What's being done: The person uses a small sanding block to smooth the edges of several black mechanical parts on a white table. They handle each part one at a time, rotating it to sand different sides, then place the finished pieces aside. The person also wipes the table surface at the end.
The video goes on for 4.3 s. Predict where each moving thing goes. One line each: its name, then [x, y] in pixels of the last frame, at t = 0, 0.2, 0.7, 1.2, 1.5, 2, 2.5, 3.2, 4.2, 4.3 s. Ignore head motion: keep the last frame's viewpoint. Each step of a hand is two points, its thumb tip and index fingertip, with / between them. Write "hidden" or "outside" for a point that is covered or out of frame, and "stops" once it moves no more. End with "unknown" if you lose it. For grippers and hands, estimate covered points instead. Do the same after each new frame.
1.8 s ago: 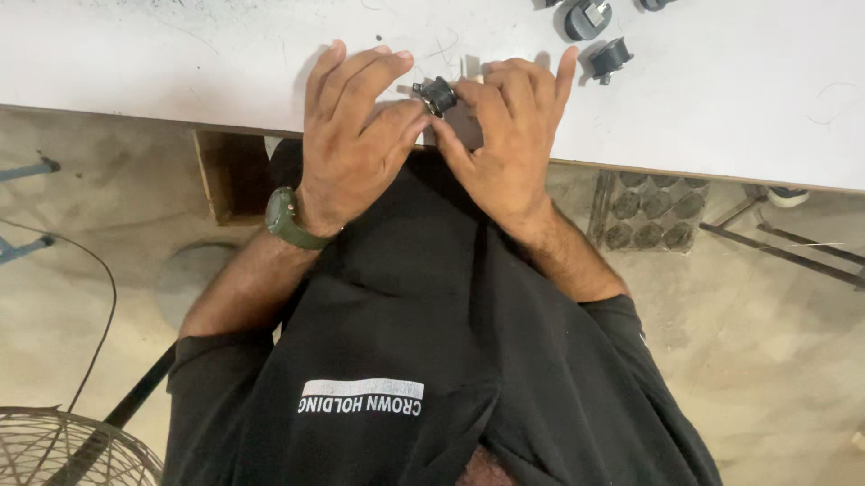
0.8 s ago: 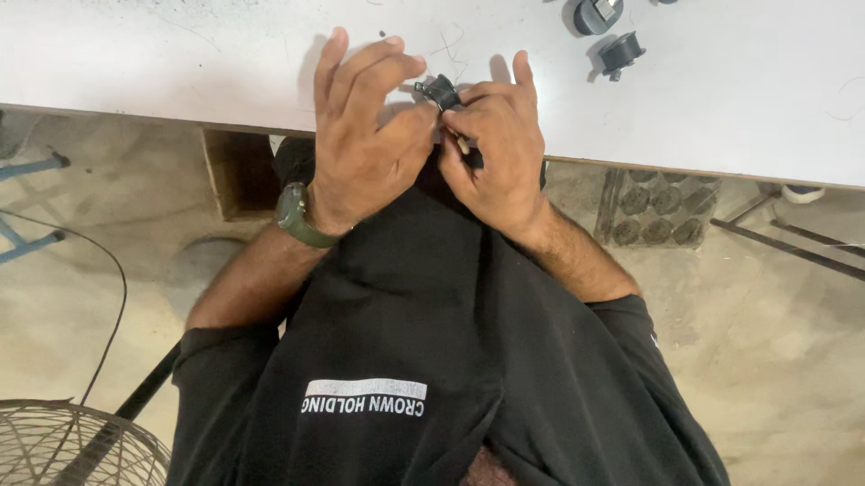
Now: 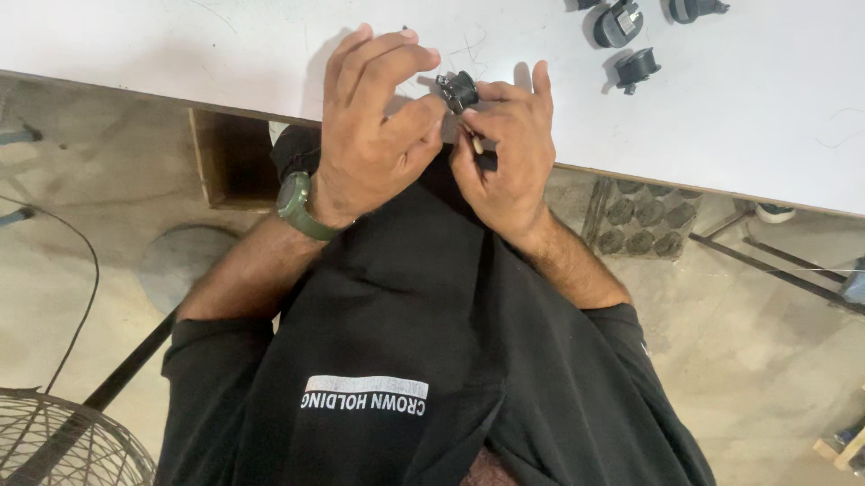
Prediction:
small blade with taped handle: [474, 139] [472, 143] [470, 138] [462, 141] [512, 103] [481, 72] [477, 79] [481, 81] [473, 153] [472, 154]
left hand: [426, 114]/[433, 110] [432, 116]/[436, 114] [421, 102]/[425, 97] [424, 103]/[428, 103] [408, 97]/[416, 47] [412, 102]/[419, 77] [419, 114]/[421, 84] [426, 101]/[425, 96] [440, 114]/[429, 112] [439, 115]/[427, 113]
right hand: [465, 128]/[470, 121] [459, 126]/[466, 119] [464, 125]/[467, 121] [455, 121]/[454, 124] [497, 116]/[490, 105] [446, 121]/[465, 88] [445, 127]/[459, 95] [457, 131]/[469, 100] [461, 140]/[469, 133] [459, 137]/[467, 135]

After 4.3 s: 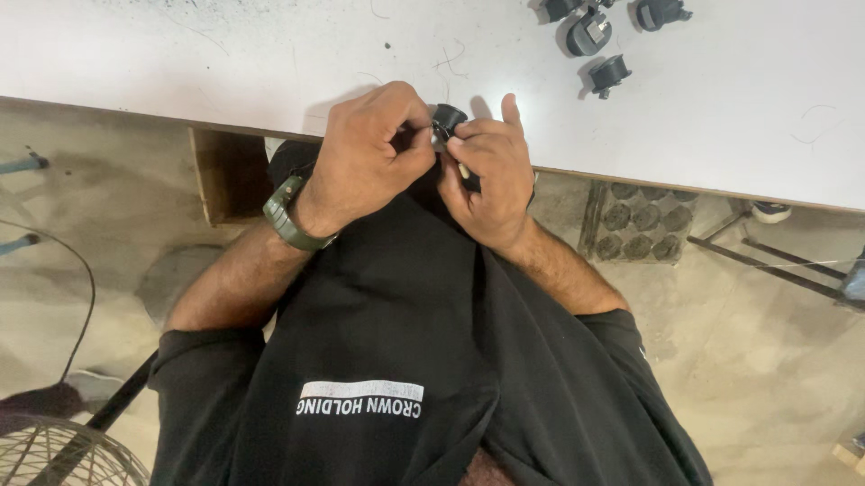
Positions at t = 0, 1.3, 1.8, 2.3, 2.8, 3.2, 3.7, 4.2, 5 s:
small blade with taped handle: [461, 167] [610, 63] [502, 89] [474, 171] [479, 165] [575, 117] [599, 63] outside [497, 81]
black plastic coil bobbin: [560, 8] outside [473, 114] [471, 113] [470, 109] [523, 68] hidden hidden hidden
left hand: [427, 131]/[415, 130] outside [457, 133]/[465, 91] [446, 132]/[437, 125] [444, 133]/[440, 126] [383, 57]/[376, 40] [300, 106]/[291, 111] unknown
right hand: [448, 152]/[454, 150] [597, 86]/[602, 76] [467, 139]/[487, 94] [464, 160]/[473, 153] [470, 150]/[473, 147] [556, 116]/[580, 99] outside [620, 10]/[629, 2] [456, 132]/[475, 90]

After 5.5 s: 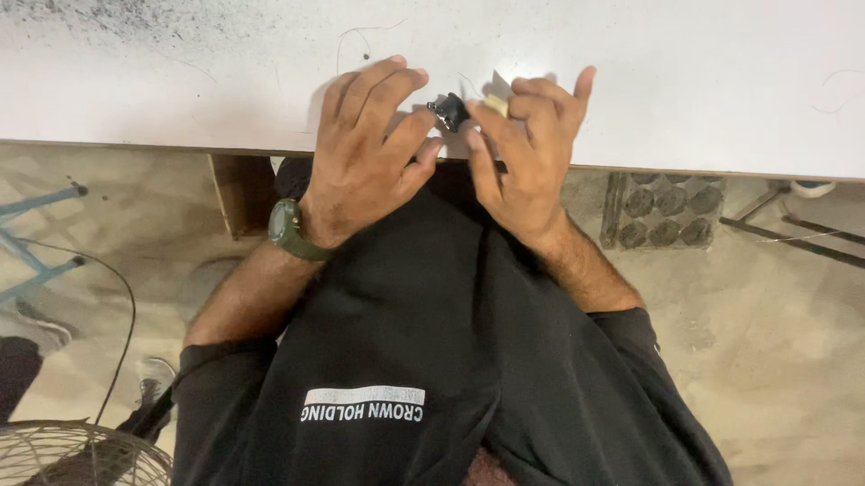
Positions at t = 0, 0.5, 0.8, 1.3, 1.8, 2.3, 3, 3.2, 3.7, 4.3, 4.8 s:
small blade with taped handle: [497, 99] [474, 161] [469, 165] [467, 168] [474, 170] [472, 161] [474, 93] [475, 95] [468, 96] [470, 174] [531, 95]
black plastic coil bobbin: [450, 111] [454, 114] [450, 116] [448, 118] [454, 118] [453, 114] [449, 118] [439, 118] [439, 122] [461, 125] [521, 62]
left hand: [428, 142]/[422, 124] [432, 134]/[431, 127] [429, 139]/[430, 137] [429, 133]/[418, 133] [436, 134]/[433, 134] [430, 131]/[431, 129] [422, 120]/[417, 117] [408, 117]/[405, 118] [414, 118]/[411, 113] [439, 133]/[432, 128] [455, 38]/[458, 28]
right hand: [467, 134]/[474, 109] [461, 150]/[467, 141] [456, 152]/[462, 145] [456, 155]/[460, 148] [465, 148]/[464, 150] [462, 139]/[461, 143] [443, 141]/[457, 105] [438, 141]/[456, 110] [441, 144]/[454, 111] [457, 162]/[467, 154] [519, 109]/[533, 95]

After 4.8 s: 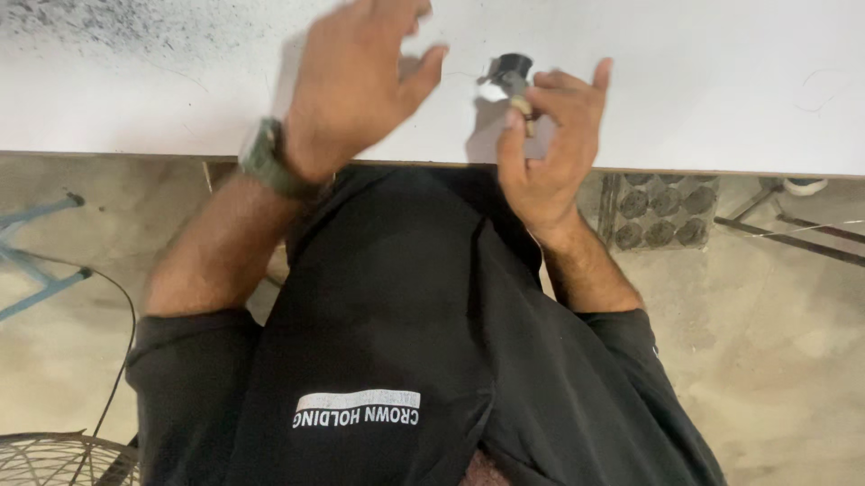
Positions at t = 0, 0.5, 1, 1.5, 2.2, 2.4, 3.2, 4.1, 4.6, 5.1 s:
small blade with taped handle: [520, 103] [507, 80] [475, 103] [477, 102] [463, 170] [460, 171] hidden [464, 109] stops
black plastic coil bobbin: [510, 70] outside hidden hidden hidden hidden hidden hidden hidden hidden
black plastic coil bobbin: hidden [427, 48] [443, 127] [442, 123] [440, 123] [440, 125] [436, 126] [431, 129] stops
left hand: [444, 48]/[446, 38] [420, 77]/[429, 38] [419, 146]/[422, 135] [408, 207]/[375, 159] [422, 143]/[423, 139] [420, 144]/[419, 146] [418, 142]/[419, 142] [407, 134]/[401, 136] [384, 144]/[393, 144] [399, 140]/[389, 137]
right hand: [509, 116]/[522, 102] [484, 124]/[486, 94] [443, 147]/[457, 118] [445, 150]/[467, 117] [451, 160]/[456, 148] [447, 159]/[451, 151] [449, 163]/[448, 164] [437, 150]/[445, 117] [427, 153]/[439, 127] [434, 154]/[444, 124]

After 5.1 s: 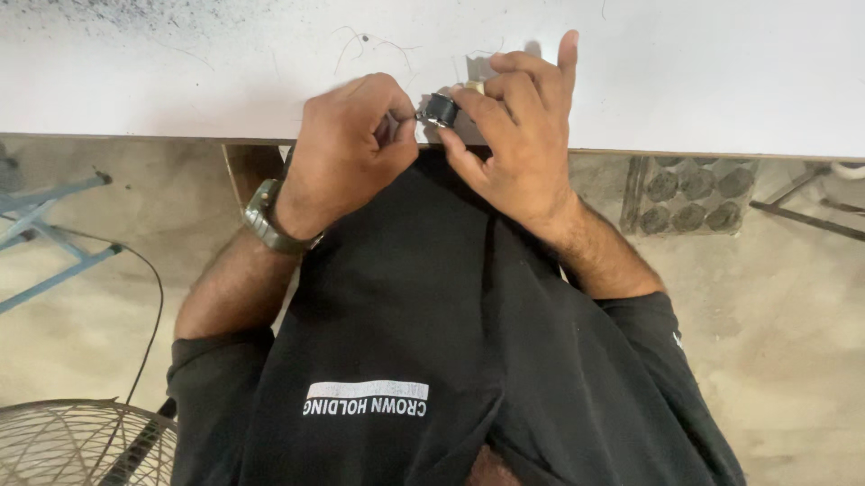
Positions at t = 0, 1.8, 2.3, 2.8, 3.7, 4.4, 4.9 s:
small blade with taped handle: [476, 82] [504, 38] [527, 47] [544, 49] [492, 76] stops
black plastic coil bobbin: [439, 111] hidden outside stops
black plastic coil bobbin: hidden [445, 38] [496, 80] [511, 78] [461, 103] stops
left hand: [412, 119]/[402, 116] [466, 73]/[433, 34] [389, 2]/outside [382, 42]/outside [432, 130]/[423, 129] [430, 111]/[437, 106] [429, 111]/[432, 113]
right hand: [449, 134]/[460, 101] [459, 103]/[485, 54] [484, 98]/[512, 64] [492, 99]/[526, 65] [456, 121]/[477, 88] [452, 120]/[478, 85] [451, 118]/[473, 81]

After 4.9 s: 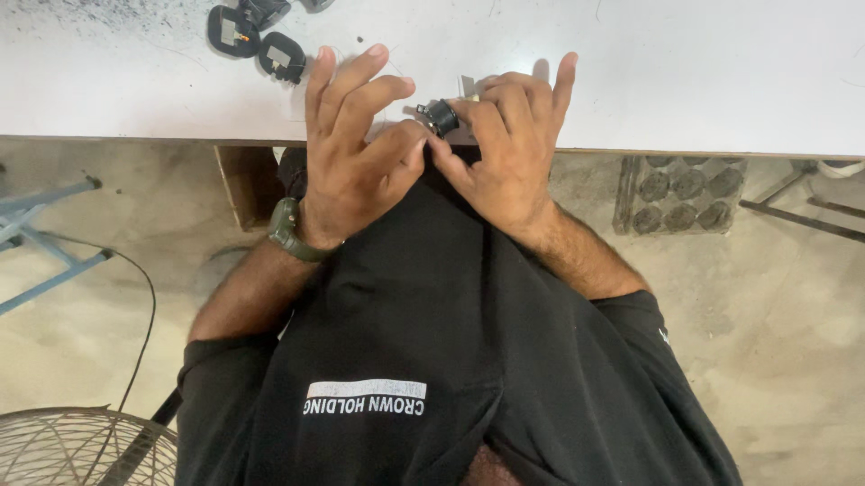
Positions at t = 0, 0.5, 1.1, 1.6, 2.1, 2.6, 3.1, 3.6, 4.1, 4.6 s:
small blade with taped handle: [469, 93] [469, 162] [466, 170] [467, 141] [469, 110] [471, 78] [459, 88] [466, 167] [484, 152] [516, 89]
black plastic coil bobbin: [439, 117] [448, 115] [447, 118] [449, 117] [444, 109] [440, 102] [431, 118] [446, 117] [467, 101] [581, 17]
black plastic coil bobbin: [281, 57] [281, 57] [281, 57] [281, 57] [281, 57] [281, 57] [281, 57] [281, 57] [281, 57] [356, 63]
left hand: [412, 131]/[414, 133] [427, 138]/[422, 143] [429, 130]/[423, 139] [423, 132]/[425, 130] [427, 122]/[424, 121] [411, 116]/[410, 105] [402, 122]/[402, 115] [422, 132]/[412, 130] [430, 128]/[424, 122] [376, 85]/[351, 51]
right hand: [435, 136]/[455, 101] [454, 152]/[463, 145] [450, 151]/[456, 151] [459, 152]/[459, 156] [453, 140]/[448, 143] [437, 125]/[453, 88] [439, 138]/[446, 106] [452, 154]/[459, 149] [475, 128]/[474, 122] [512, 108]/[501, 94]

